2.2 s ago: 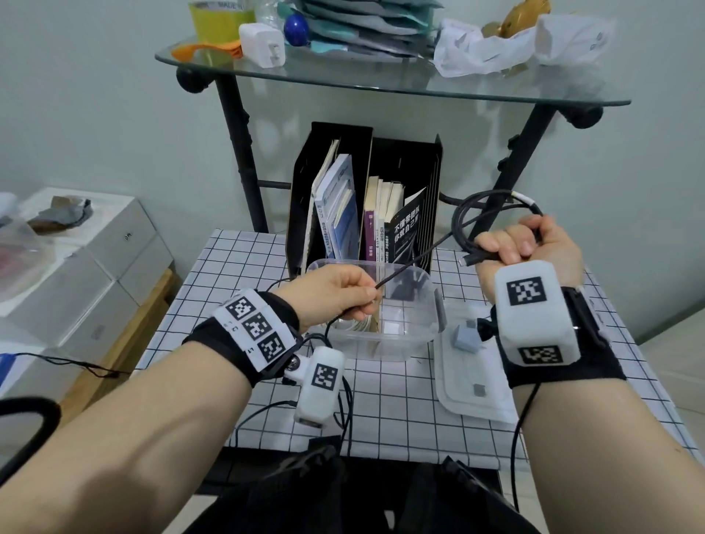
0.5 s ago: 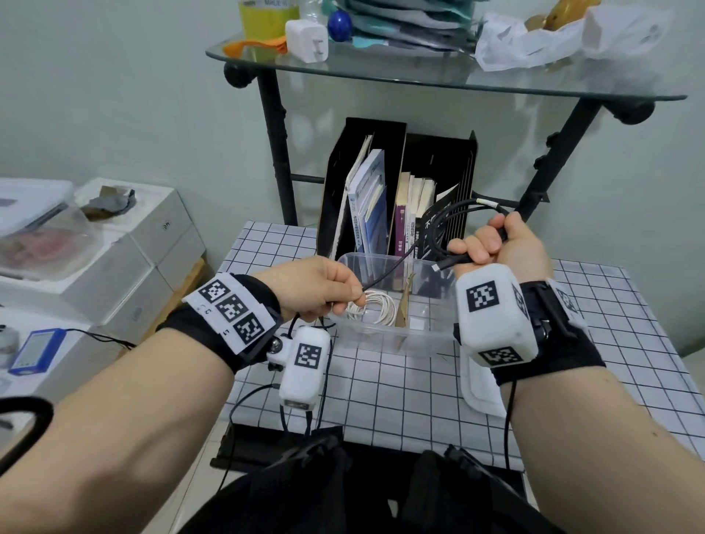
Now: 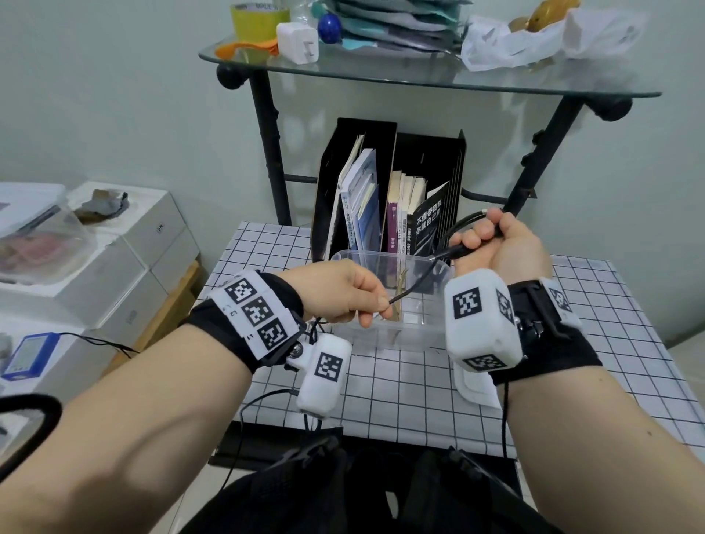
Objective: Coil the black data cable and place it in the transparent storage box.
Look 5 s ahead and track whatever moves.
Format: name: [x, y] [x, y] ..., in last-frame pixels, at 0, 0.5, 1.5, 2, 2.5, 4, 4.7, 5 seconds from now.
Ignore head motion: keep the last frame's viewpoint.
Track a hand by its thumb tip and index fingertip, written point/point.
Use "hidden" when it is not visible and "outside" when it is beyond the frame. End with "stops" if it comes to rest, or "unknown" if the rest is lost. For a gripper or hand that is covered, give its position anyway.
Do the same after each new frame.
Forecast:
black data cable: [454, 240] [448, 282] [417, 297] [422, 273] [428, 263] [482, 220] [488, 211] [499, 211]
left hand: [385, 306]/[388, 318] [428, 289]/[439, 288] [425, 244]/[419, 261] [386, 250]/[398, 270] [333, 261]/[336, 269] [269, 311]/[269, 320] [389, 267]/[400, 280] [374, 254]/[394, 269]
right hand: [494, 219]/[490, 218] [429, 253]/[423, 260] [434, 252]/[434, 277] [455, 232]/[457, 257] [472, 228]/[472, 252] [556, 185]/[550, 208] [558, 187]/[553, 203] [568, 194]/[565, 209]

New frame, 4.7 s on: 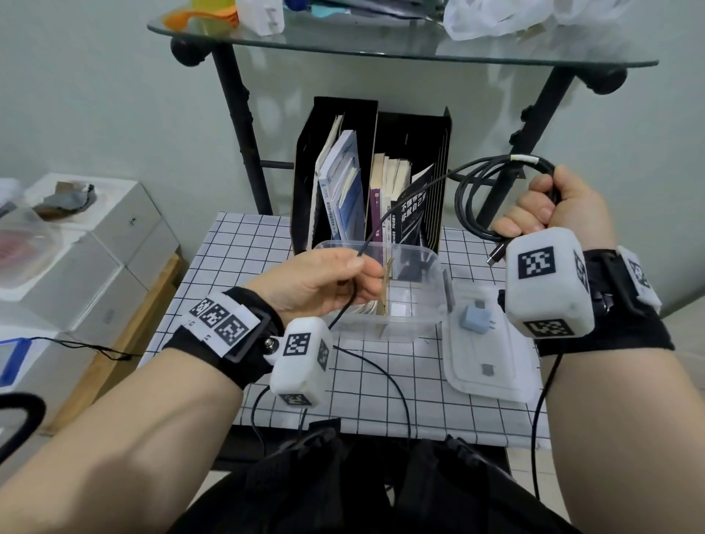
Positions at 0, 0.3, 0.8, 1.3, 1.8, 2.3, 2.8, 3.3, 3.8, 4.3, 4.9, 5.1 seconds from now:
black data cable: [476, 198] [488, 198] [488, 198] [479, 208] [467, 215] [392, 241] [392, 240] [405, 246] [414, 244] [408, 243] [416, 234] [423, 230]
left hand: [369, 264]/[382, 276] [352, 250]/[376, 264] [341, 238]/[380, 263] [331, 231]/[354, 239] [368, 251]/[367, 234] [408, 273]/[397, 295] [399, 287]/[387, 302] [372, 246]/[387, 259] [352, 237]/[358, 252] [387, 277]/[388, 264] [317, 251]/[332, 252] [309, 259]/[322, 258]
right hand: [551, 170]/[546, 188] [561, 177]/[559, 194] [558, 182]/[554, 197] [541, 191]/[536, 207] [518, 198]/[515, 216] [366, 239]/[378, 252] [374, 250]/[384, 254] [395, 239]/[401, 248] [412, 239]/[417, 246] [404, 238]/[408, 243] [435, 214]/[432, 228] [445, 206]/[441, 221]

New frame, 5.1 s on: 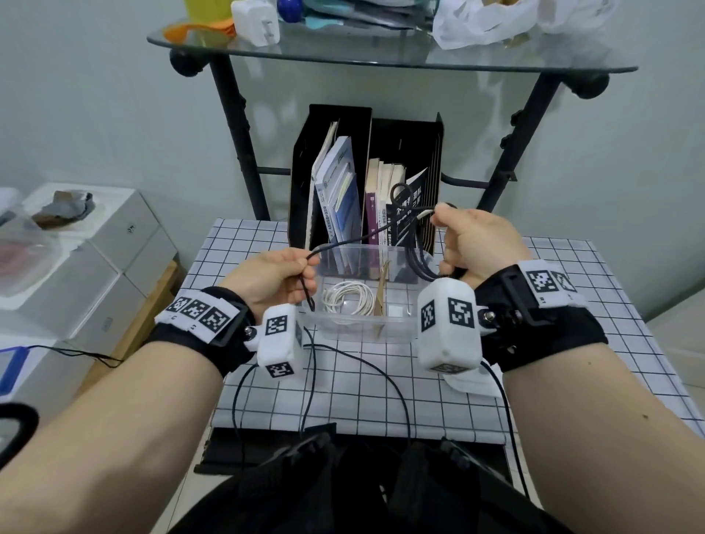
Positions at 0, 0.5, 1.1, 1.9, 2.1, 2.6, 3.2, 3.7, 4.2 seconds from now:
black data cable: [416, 231] [390, 246] [396, 229] [378, 258] [372, 269] [385, 252] [383, 242] [389, 248] [379, 251]
left hand: [306, 261]/[319, 260] [365, 277]/[374, 271] [369, 252]/[371, 257] [361, 213]/[373, 207] [362, 209]/[372, 207] [362, 252]/[363, 233] [364, 227]/[361, 220] [379, 231]/[378, 242] [380, 214]/[380, 245]
right hand: [437, 207]/[434, 222] [411, 221]/[403, 234] [426, 201]/[400, 224] [380, 224]/[379, 254] [368, 243]/[378, 254] [395, 213]/[392, 239] [395, 217]/[402, 239] [409, 223]/[399, 240] [407, 202]/[413, 241]

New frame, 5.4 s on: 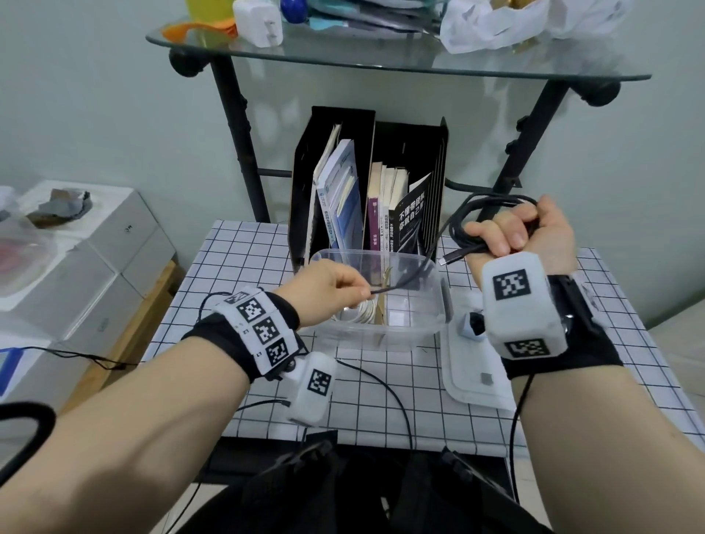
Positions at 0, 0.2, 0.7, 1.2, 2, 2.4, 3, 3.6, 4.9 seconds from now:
black data cable: [479, 218] [479, 233] [420, 278] [385, 285] [388, 278] [441, 237] [482, 230] [471, 250] [386, 266]
left hand: [370, 293]/[373, 301] [387, 295]/[389, 306] [407, 252]/[402, 261] [389, 240]/[393, 249] [380, 232]/[390, 264] [352, 259]/[355, 270] [342, 288]/[346, 284] [388, 289]/[401, 282] [382, 244]/[384, 261]
right hand: [536, 200]/[528, 218] [513, 211]/[511, 215] [402, 249]/[398, 270] [394, 236]/[402, 279] [416, 226]/[428, 266] [492, 199]/[488, 232] [537, 227]/[533, 232] [505, 216]/[498, 220] [416, 219]/[414, 254]

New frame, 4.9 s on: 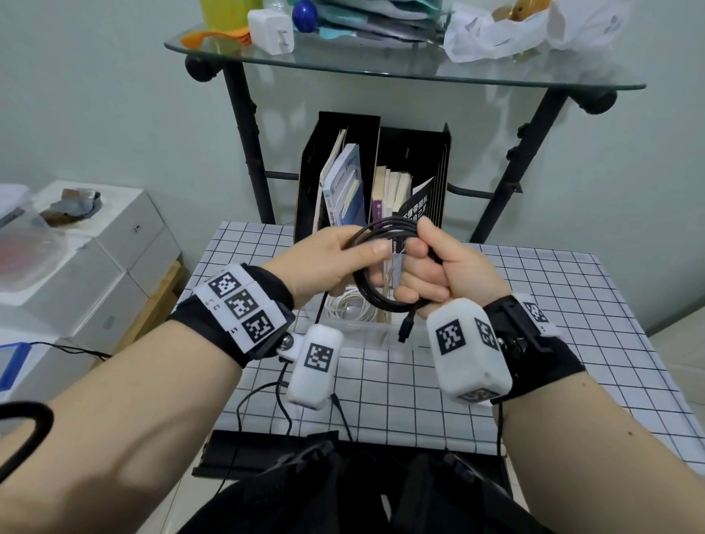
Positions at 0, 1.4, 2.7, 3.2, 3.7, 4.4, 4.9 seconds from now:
black data cable: [391, 262] [410, 252] [456, 244] [411, 283] [400, 269] [405, 250] [386, 305]
left hand: [387, 241]/[388, 258] [399, 242]/[394, 260] [417, 277]/[430, 275] [408, 260]/[416, 251] [379, 226]/[382, 230] [387, 234]/[387, 248] [401, 276]/[399, 277]
right hand: [419, 217]/[417, 250] [445, 204]/[443, 238] [461, 213]/[450, 224] [411, 214]/[399, 274] [420, 219]/[424, 256] [431, 213]/[424, 242] [393, 248]/[394, 271]

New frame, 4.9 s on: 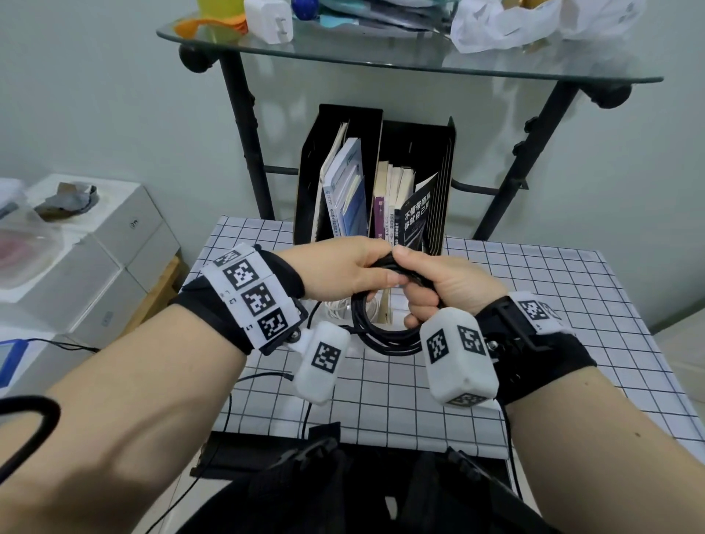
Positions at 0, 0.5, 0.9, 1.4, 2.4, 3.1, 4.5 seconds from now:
black data cable: [388, 308] [424, 259] [461, 226] [499, 231] [419, 273] [397, 293] [445, 239]
left hand: [404, 279]/[402, 279] [373, 252]/[387, 277] [382, 299]/[397, 298] [392, 299]/[395, 301] [432, 281]/[434, 289] [413, 229]/[405, 241] [354, 227]/[387, 257]
right hand: [396, 250]/[397, 274] [456, 206]/[456, 241] [532, 199]/[508, 224] [538, 222]/[533, 225] [424, 239]/[412, 248] [411, 230]/[423, 264] [495, 200]/[487, 233]

